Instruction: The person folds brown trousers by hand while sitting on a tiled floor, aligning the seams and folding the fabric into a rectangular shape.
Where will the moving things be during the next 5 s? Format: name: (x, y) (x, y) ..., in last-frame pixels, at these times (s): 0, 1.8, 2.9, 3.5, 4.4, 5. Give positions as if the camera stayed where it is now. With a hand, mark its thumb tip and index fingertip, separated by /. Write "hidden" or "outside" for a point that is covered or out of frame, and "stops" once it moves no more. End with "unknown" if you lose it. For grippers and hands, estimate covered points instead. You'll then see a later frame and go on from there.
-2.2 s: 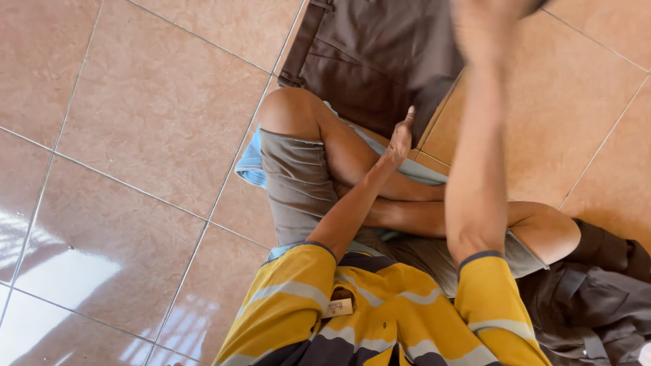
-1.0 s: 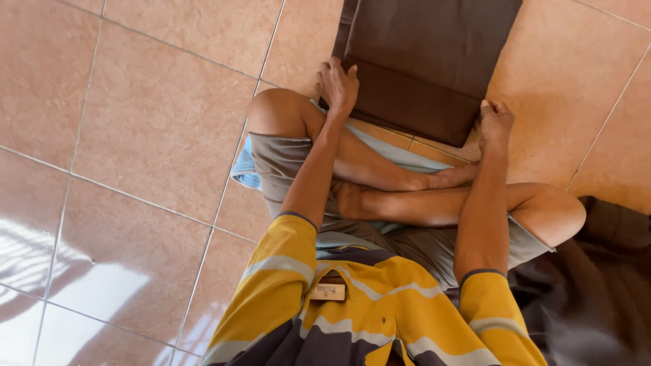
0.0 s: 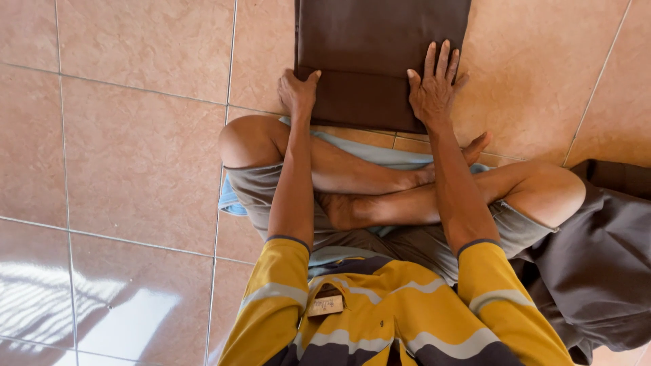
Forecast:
brown trousers: (376, 56) (345, 31) (379, 50) (385, 52) (401, 43) (402, 36)
left hand: (318, 72)/(294, 74) (444, 8)/(472, 13) (324, 73)/(322, 66) (309, 84)/(308, 86) (309, 35)/(302, 50) (293, 6)/(286, 8)
right hand: (411, 69)/(433, 44) (455, 41)/(443, 38) (441, 79)/(446, 89) (449, 82)/(456, 81) (366, 136)/(355, 122) (377, 148)/(361, 133)

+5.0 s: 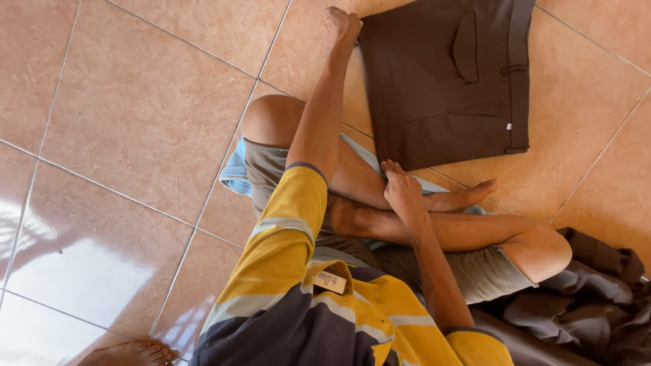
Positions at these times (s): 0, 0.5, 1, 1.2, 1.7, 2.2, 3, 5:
brown trousers: (448, 83) (445, 98) (414, 91) (418, 90) (418, 90) (418, 90) (417, 90) (99, 155)
left hand: (353, 20)/(347, 20) (385, 104)/(363, 84) (342, 68)/(339, 45) (359, 66)/(349, 45) (399, 109)/(375, 68) (397, 111)/(375, 69) (353, 63)/(333, 57) (21, 230)/(31, 245)
right hand: (396, 181)/(384, 162) (397, 181)/(390, 165) (411, 175)/(407, 175) (458, 146)/(460, 148) (470, 113)/(496, 108) (445, 109)/(463, 78) (480, 100)/(493, 112) (86, 75)/(93, 70)

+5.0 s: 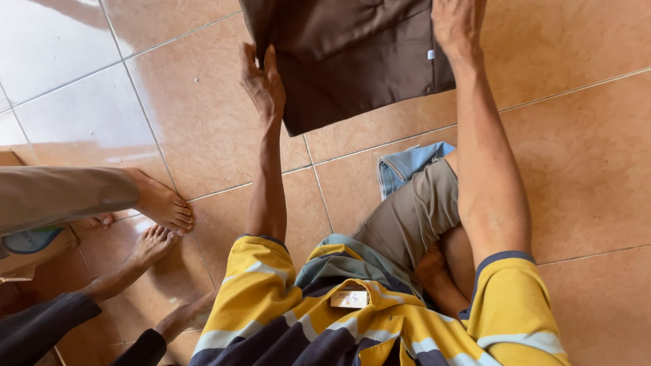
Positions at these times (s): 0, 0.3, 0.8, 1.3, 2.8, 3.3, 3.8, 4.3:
brown trousers: (354, 46) (332, 48) (338, 45) stops
left hand: (267, 47)/(260, 64) (305, 88)/(274, 77) (316, 88)/(291, 74) (430, 54)/(398, 18) outside outside outside outside
right hand: outside (391, 61)/(406, 22) (405, 68)/(427, 33) (551, 87)/(605, 73) outside outside outside outside

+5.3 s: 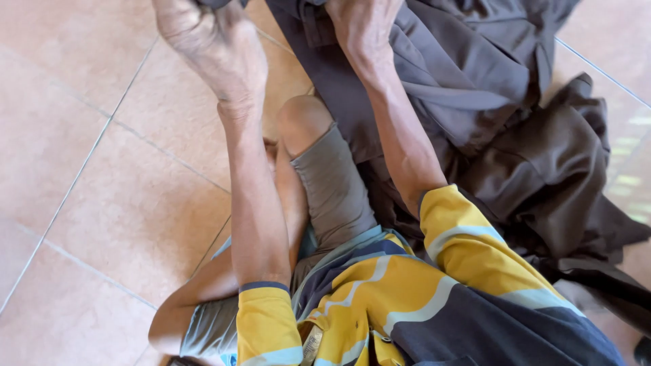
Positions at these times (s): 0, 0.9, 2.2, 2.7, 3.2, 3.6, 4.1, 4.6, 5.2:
brown trousers: (427, 51) (176, 170) (191, 192) (192, 187) (194, 188) (197, 190) (185, 199) (147, 202) (126, 228)
left hand: (208, 9)/outside (179, 237)/(156, 257) (182, 222)/(175, 224) (195, 221)/(188, 222) (199, 222)/(188, 223) (192, 219)/(187, 222) (121, 244)/(135, 247) (190, 208)/(144, 229) (136, 264)/(128, 262)
right hand: (362, 14)/(374, 14) (189, 177)/(163, 149) (206, 194)/(222, 173) (210, 200)/(227, 174) (211, 190)/(230, 172) (208, 159)/(221, 116) (192, 129)/(203, 125) (215, 166)/(208, 126) (184, 217)/(193, 210)

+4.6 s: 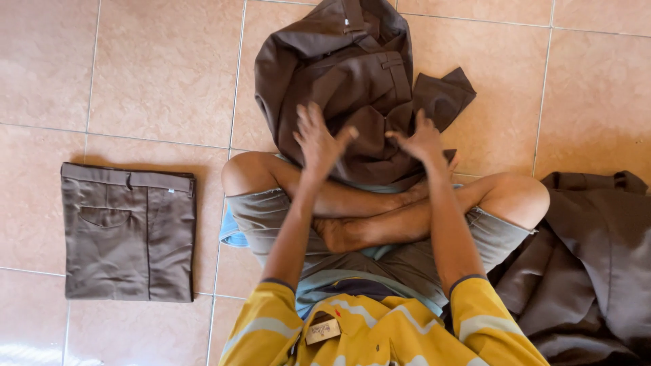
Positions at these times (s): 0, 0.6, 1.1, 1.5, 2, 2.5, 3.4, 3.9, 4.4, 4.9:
brown trousers: (344, 94) (309, 86) (313, 89) (332, 104) (348, 127) (353, 137) (351, 142) (352, 143) (346, 148) (346, 149)
left hand: (354, 133)/(314, 102) (267, 106)/(264, 98) (354, 159)/(355, 146) (329, 103)/(314, 66) (353, 96)/(344, 102) (341, 94)/(335, 108) (347, 112)/(348, 102) (385, 136)/(378, 87) (386, 134)/(389, 112) (375, 126)/(379, 111)
right hand: (394, 134)/(426, 109) (346, 133)/(349, 135) (363, 119)/(382, 101) (377, 189)/(378, 180) (380, 208)/(380, 192) (379, 105)/(399, 83) (386, 102)/(396, 91) (394, 129)/(387, 119) (390, 123)/(396, 109) (380, 120)/(385, 99)

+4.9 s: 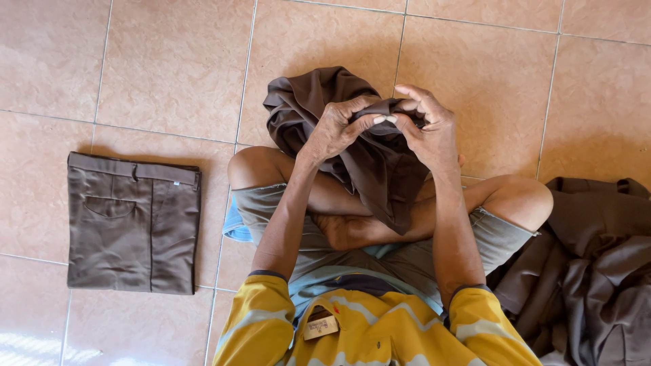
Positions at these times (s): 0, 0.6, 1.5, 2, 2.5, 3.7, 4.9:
brown trousers: (354, 140) (342, 115) (336, 104) (357, 115) (357, 118) (310, 93) (376, 89)
left hand: (383, 119)/(388, 104) (262, 39)/(272, 44) (257, 32)/(267, 31) (396, 68)/(401, 54) (397, 74)/(400, 93) (231, 52)/(233, 57) (232, 93)/(227, 106)
right hand: (389, 113)/(395, 92) (409, 131)/(419, 136) (402, 143)/(410, 145) (419, 109)/(426, 99) (411, 97)/(410, 85) (366, 159)/(366, 143) (400, 130)/(402, 124)

